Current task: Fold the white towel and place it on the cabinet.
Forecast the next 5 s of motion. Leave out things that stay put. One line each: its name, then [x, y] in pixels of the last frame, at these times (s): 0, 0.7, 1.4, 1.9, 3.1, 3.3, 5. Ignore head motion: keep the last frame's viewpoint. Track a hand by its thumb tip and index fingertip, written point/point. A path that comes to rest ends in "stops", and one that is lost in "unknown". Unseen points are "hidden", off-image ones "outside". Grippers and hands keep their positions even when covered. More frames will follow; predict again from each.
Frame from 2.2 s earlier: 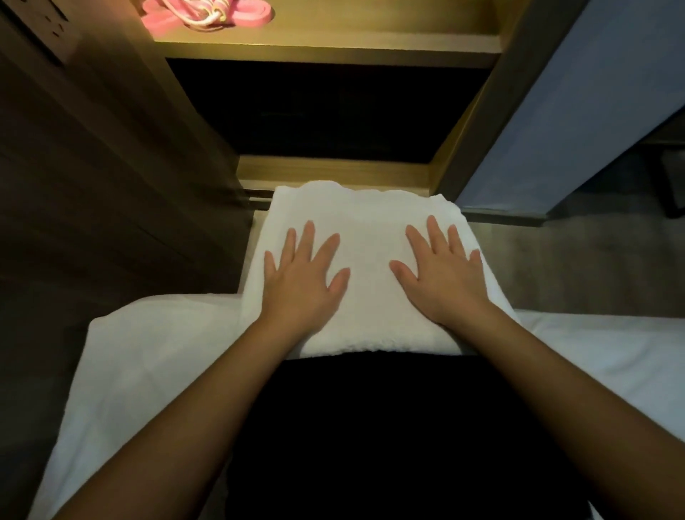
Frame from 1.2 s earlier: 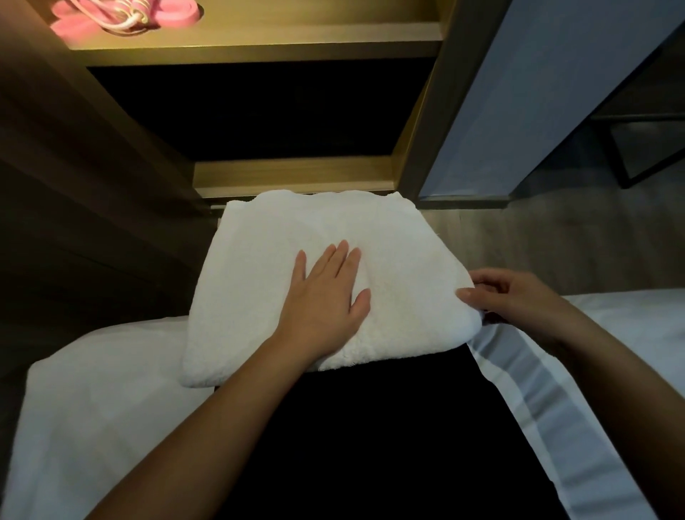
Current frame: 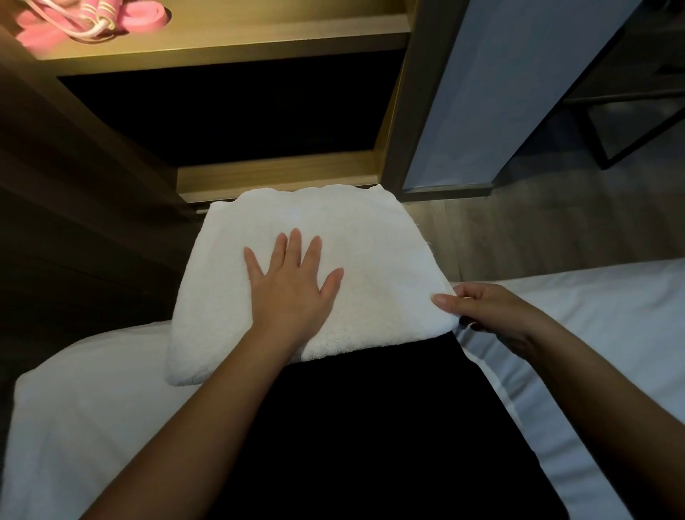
white towel: [308, 277] [310, 283] [304, 280] [304, 281] [305, 289] [305, 287] [293, 258]
left hand: [338, 265]/[316, 233] [296, 352]/[276, 284] [272, 363]/[272, 313] [233, 370]/[240, 322] [308, 344]/[304, 288] [239, 350]/[243, 307] [165, 303]/[179, 288]
right hand: [441, 296]/[438, 307] [355, 337]/[356, 266] [355, 322]/[339, 277] [380, 328]/[367, 272] [347, 337]/[322, 282] [397, 318]/[383, 270] [422, 251]/[418, 245]

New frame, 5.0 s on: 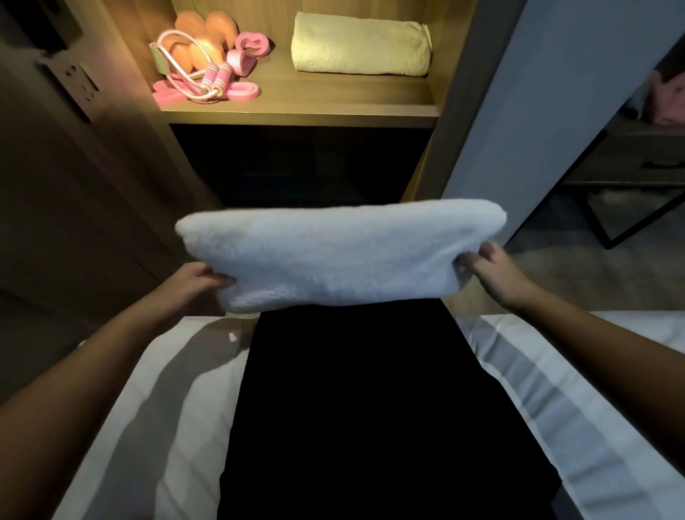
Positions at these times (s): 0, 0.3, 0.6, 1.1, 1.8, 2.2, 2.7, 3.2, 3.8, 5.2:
white towel: [342, 255] [345, 261] [345, 251] [344, 268] [350, 300] [348, 295] [341, 296] [333, 291] [343, 291] [359, 296]
left hand: [230, 283]/[244, 273] [233, 263]/[245, 271] [237, 248]/[239, 251] [248, 247]/[238, 263] [331, 269]/[324, 242] [313, 260]/[296, 238] [276, 264]/[249, 251] [248, 266]/[225, 247] [229, 244]/[218, 244] [362, 237]/[351, 257]
right hand: [449, 259]/[446, 255] [454, 243]/[440, 253] [448, 234]/[444, 226] [438, 243]/[436, 241] [376, 267]/[375, 242] [399, 258]/[408, 246] [341, 246]/[351, 248] [298, 242]/[310, 264] [292, 245]/[297, 258] [387, 227]/[394, 242]

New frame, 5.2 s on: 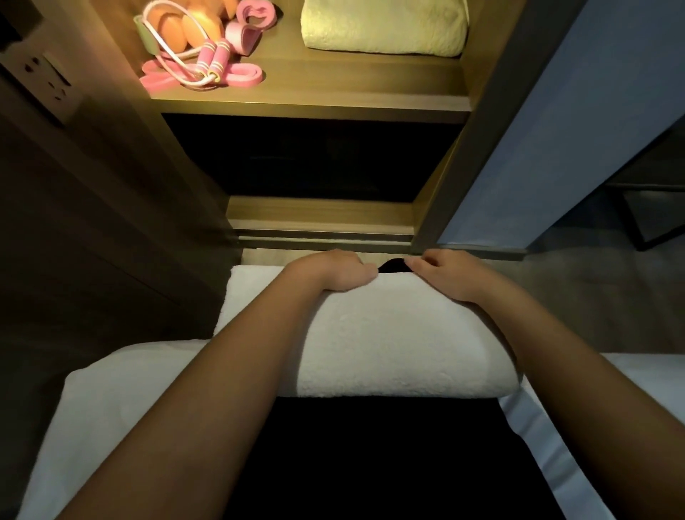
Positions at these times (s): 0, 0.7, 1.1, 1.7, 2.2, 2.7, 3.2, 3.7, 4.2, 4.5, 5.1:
white towel: [369, 332] [359, 321] [358, 314] [344, 317] [351, 314] [352, 305] [352, 301] [352, 295] [353, 300] [353, 289] [353, 289]
left hand: [376, 267]/[362, 285] [409, 261]/[376, 280] [413, 260]/[387, 279] [420, 280]/[407, 252] [364, 370]/[370, 296] [328, 359]/[329, 297] [280, 345]/[293, 304] [268, 341]/[279, 287] [327, 354]/[322, 277] [342, 316]/[344, 290] [351, 320]/[353, 288]
right hand: [405, 256]/[411, 267] [444, 264]/[443, 282] [450, 250]/[436, 277] [449, 290]/[447, 292] [403, 352]/[408, 286] [397, 342]/[386, 294] [416, 337]/[408, 294] [437, 336]/[427, 290] [399, 354]/[395, 279] [378, 318]/[374, 294] [367, 320]/[358, 293]

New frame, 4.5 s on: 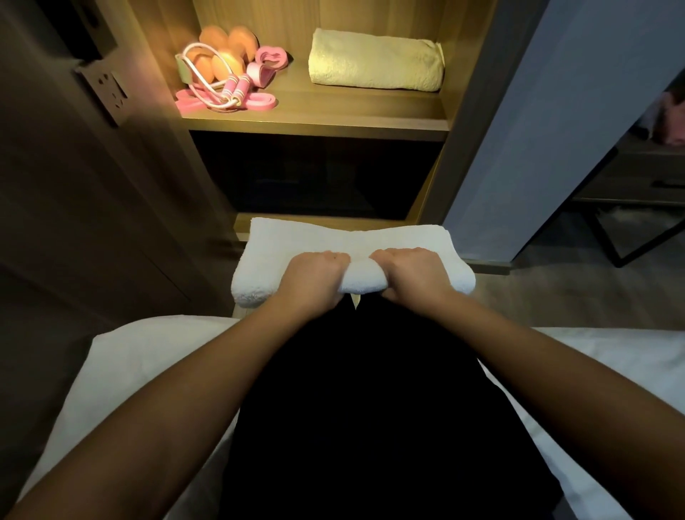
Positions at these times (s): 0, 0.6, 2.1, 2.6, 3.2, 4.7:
white towel: [351, 257] [351, 259] [349, 260] [351, 261] [351, 261] [364, 100]
left hand: [342, 280]/[343, 260] [350, 287]/[351, 260] [294, 298]/[297, 260] [276, 258]/[258, 244] [273, 242]/[278, 270] [288, 53]/[276, 86]
right hand: [372, 281]/[369, 262] [363, 283]/[355, 262] [411, 288]/[406, 259] [430, 256]/[434, 242] [427, 254]/[431, 271] [439, 70]/[447, 87]

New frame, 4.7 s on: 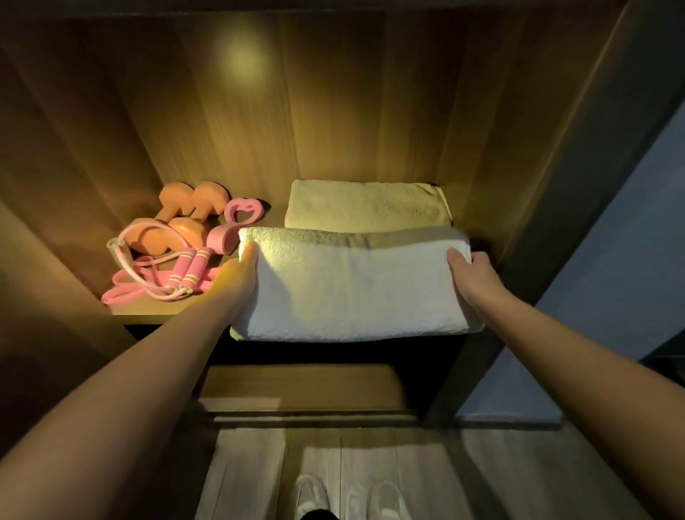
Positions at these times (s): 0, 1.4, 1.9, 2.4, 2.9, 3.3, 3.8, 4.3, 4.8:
white towel: [355, 285] [371, 268] stops
left hand: [250, 239]/[240, 267] [326, 271]/[316, 240] [348, 262]/[343, 236] [321, 249]/[292, 233] [336, 310]/[336, 250] [348, 294]/[338, 249] [343, 249]/[324, 225] [313, 240]/[295, 215] [318, 254]/[303, 230]
right hand: [454, 247]/[464, 257] [399, 307]/[393, 251] [377, 268]/[379, 242] [406, 254]/[428, 236] [414, 312]/[403, 255] [409, 302]/[404, 250] [396, 254]/[405, 231] [377, 243]/[385, 220] [367, 251]/[371, 228]

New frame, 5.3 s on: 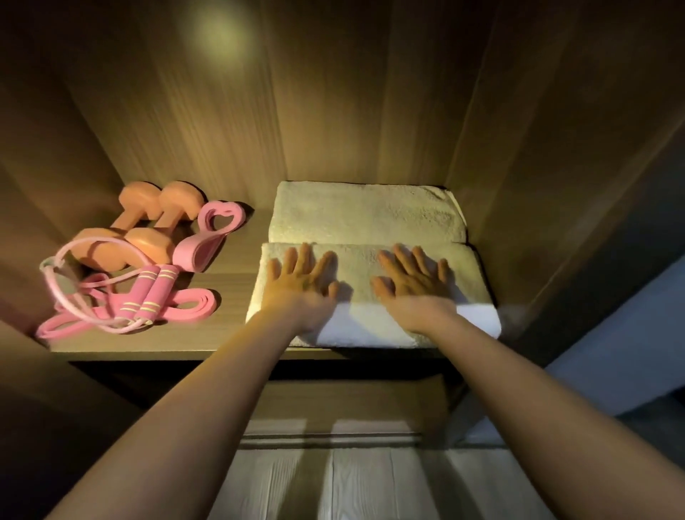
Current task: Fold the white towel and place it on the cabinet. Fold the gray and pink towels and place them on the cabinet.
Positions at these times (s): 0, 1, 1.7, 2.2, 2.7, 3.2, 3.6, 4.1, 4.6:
left hand: [337, 279]/[327, 245] [331, 259]/[308, 222] [473, 236]/[429, 205] outside outside outside outside outside outside
right hand: [379, 278]/[381, 250] [409, 271]/[421, 240] [597, 210]/[559, 178] outside outside outside outside outside outside

